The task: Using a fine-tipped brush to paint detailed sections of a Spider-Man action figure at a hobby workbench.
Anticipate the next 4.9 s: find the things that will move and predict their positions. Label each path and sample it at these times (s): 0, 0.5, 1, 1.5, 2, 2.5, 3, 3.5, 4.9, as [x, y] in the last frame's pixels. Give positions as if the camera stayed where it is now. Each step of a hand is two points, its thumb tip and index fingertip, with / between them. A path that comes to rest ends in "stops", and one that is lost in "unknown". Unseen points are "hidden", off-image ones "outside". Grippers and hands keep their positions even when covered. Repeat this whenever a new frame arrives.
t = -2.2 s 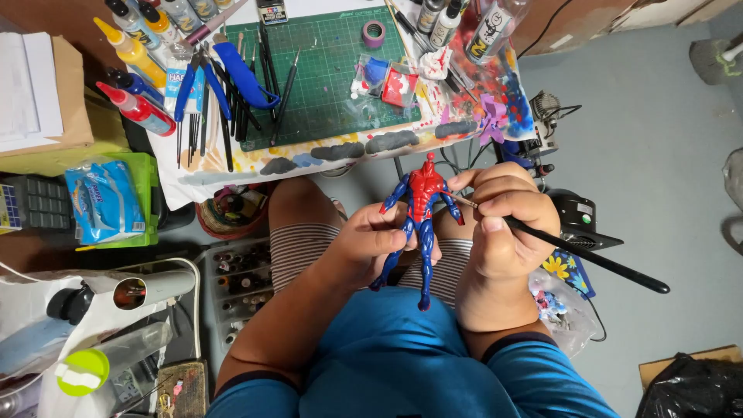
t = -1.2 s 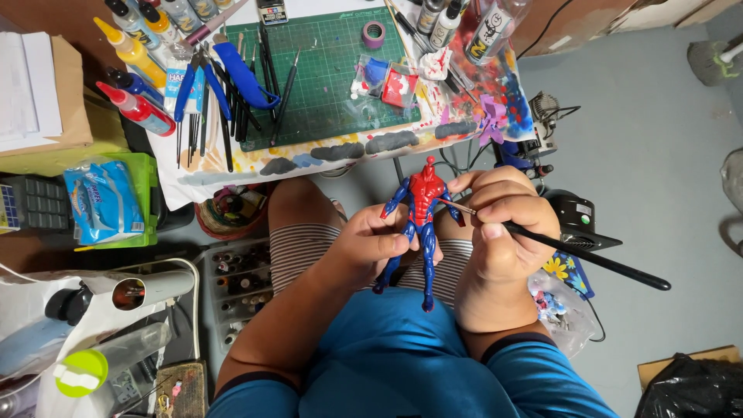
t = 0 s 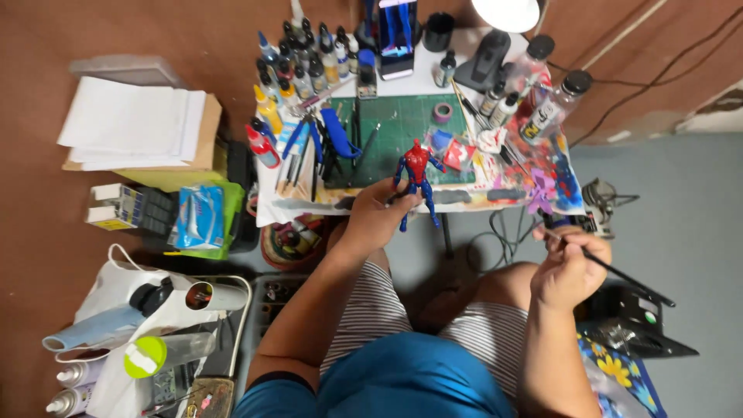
red and blue Spider-Man action figure: [417, 179] [407, 143] [399, 134] [405, 150] [409, 150] [408, 144] [405, 142] [403, 145] [392, 138]
black fine-tipped paintbrush: [606, 266] [549, 285] [529, 210] [499, 164] [516, 165] [531, 166] [531, 166] [530, 167] [457, 196]
left hand: [419, 195]/[419, 193] [407, 160]/[410, 167] [398, 151]/[402, 148] [407, 165]/[402, 152] [409, 166]/[404, 151] [405, 160]/[403, 150] [403, 157]/[400, 146] [399, 160]/[397, 148] [393, 142]/[374, 155]
right hand: [570, 244]/[571, 244] [522, 270]/[515, 271] [513, 203]/[517, 198] [472, 156]/[473, 156] [487, 158]/[485, 158] [508, 157]/[511, 155] [509, 157]/[512, 155] [509, 158]/[513, 154] [438, 185]/[444, 187]

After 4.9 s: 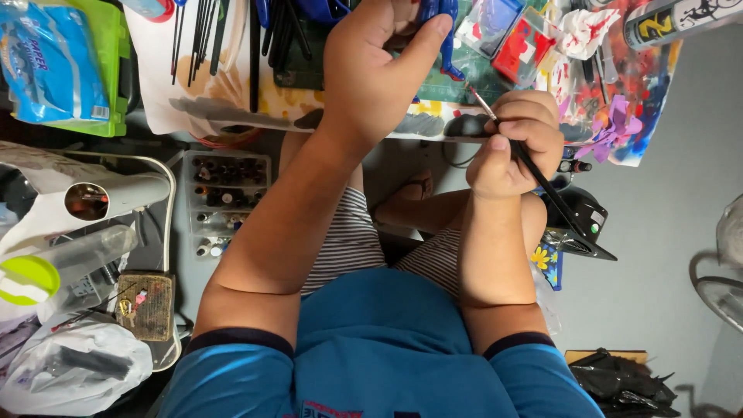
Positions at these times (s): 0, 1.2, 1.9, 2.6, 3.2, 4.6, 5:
red and blue Spider-Man action figure: [439, 12] outside outside outside outside outside outside
black fine-tipped paintbrush: [527, 161] [568, 136] [592, 85] [612, 105] [567, 134] [554, 131] [555, 132]
left hand: [438, 20]/[393, 49] [410, 7]/outside outside outside outside outside outside
right hand: [503, 136]/[503, 132] [544, 119]/[547, 114] [555, 67]/[550, 59] [569, 81]/[573, 77] [541, 111]/[525, 99] [526, 107]/[510, 99] [527, 109]/[511, 100]

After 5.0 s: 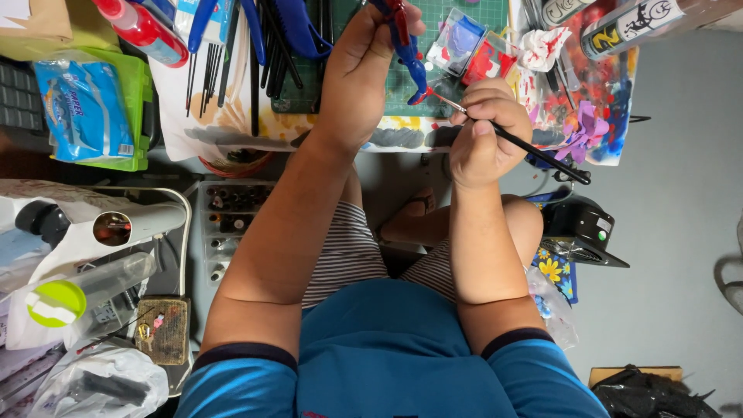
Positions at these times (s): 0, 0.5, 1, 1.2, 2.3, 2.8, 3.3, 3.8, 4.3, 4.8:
red and blue Spider-Man action figure: [397, 19] [397, 19] [398, 20] [397, 15] [409, 33] [413, 13] outside outside outside outside
black fine-tipped paintbrush: [511, 138] [510, 138] [511, 141] [526, 136] [480, 134] [462, 134] [456, 121] [554, 152] [546, 102] [532, 149]
left hand: [387, 27]/[411, 13] [387, 29]/[410, 12] [387, 28]/[411, 15] [389, 29]/[414, 17] [397, 65]/[405, 79] [430, 65]/[414, 64] [432, 42]/[420, 41] [415, 19]/[417, 14] [413, 33]/[423, 19] [414, 30]/[421, 36]
right hand: [482, 120]/[471, 114] [480, 118]/[469, 113] [479, 122]/[468, 117] [510, 116]/[499, 103] [438, 82]/[470, 95] [437, 81]/[462, 105] [436, 64]/[457, 90] [562, 105]/[543, 84] [513, 90]/[510, 84] [515, 131]/[506, 115]

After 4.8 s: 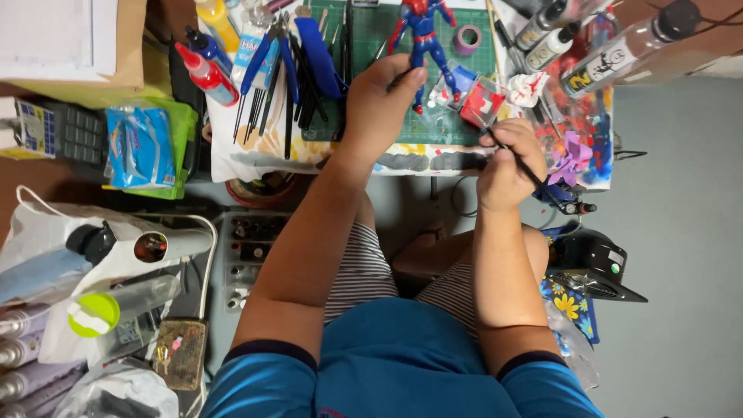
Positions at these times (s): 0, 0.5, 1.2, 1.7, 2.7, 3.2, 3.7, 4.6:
red and blue Spider-Man action figure: [424, 38] [427, 54] [436, 66] [437, 69] [440, 78] [439, 79] [441, 81] [429, 59]
black fine-tipped paintbrush: [520, 163] [467, 160] [462, 158] [466, 159] [463, 157] [463, 157] [465, 157] [527, 143]
left hand: [418, 71]/[424, 77] [416, 72]/[417, 79] [415, 71]/[404, 88] [416, 70]/[406, 90] [415, 65]/[410, 83] [414, 66]/[405, 85] [416, 64]/[403, 86] [411, 70]/[416, 71]
right hand: [504, 147]/[497, 135] [448, 138]/[446, 137] [442, 137]/[441, 135] [445, 137]/[445, 135] [441, 136]/[441, 131] [440, 136]/[441, 133] [443, 133]/[441, 130] [502, 125]/[498, 120]

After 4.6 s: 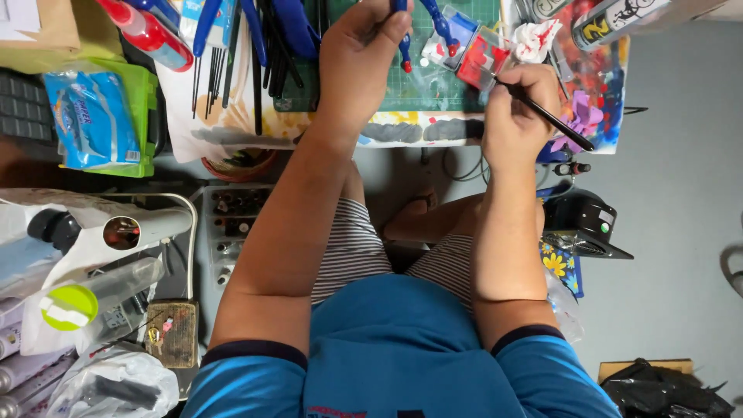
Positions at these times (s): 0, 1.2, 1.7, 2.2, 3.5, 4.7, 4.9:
red and blue Spider-Man action figure: [423, 6] [419, 14] [424, 21] [428, 23] [430, 29] [437, 32] [436, 33]
black fine-tipped paintbrush: [535, 108] [458, 132] [456, 132] [460, 130] [463, 128] stops
left hand: [401, 21]/[407, 22] [394, 17]/[401, 38] [392, 17]/[400, 41] [393, 18]/[400, 42] [396, 16]/[400, 38] [399, 16]/[389, 40] [399, 16]/[379, 45]
right hand: [507, 87]/[503, 81] [435, 107]/[435, 99] [433, 106]/[433, 98] [437, 107]/[436, 100] [439, 104]/[438, 97] stops

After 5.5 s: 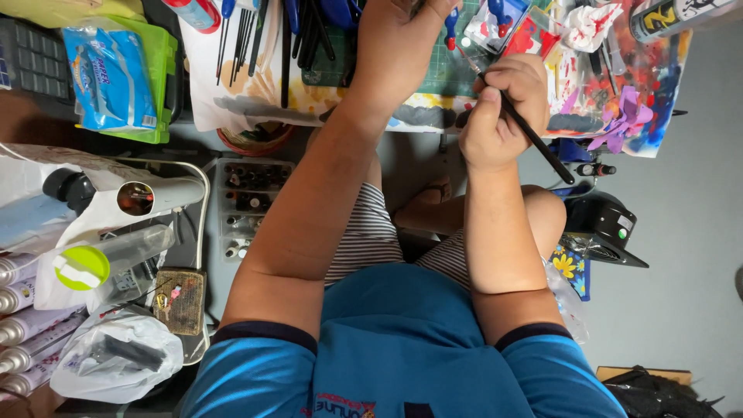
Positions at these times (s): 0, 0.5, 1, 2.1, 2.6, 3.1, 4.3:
red and blue Spider-Man action figure: [490, 7] [480, 0] outside outside outside outside outside
black fine-tipped paintbrush: [515, 117] [512, 116] [512, 118] [507, 114] [507, 112] [596, 103] [570, 118]
right hand: [496, 87]/[490, 82] [491, 90]/[486, 80] [491, 93]/[485, 87] [487, 86]/[482, 80] [486, 84]/[481, 77] [576, 75]/[576, 67] [552, 85]/[544, 83]

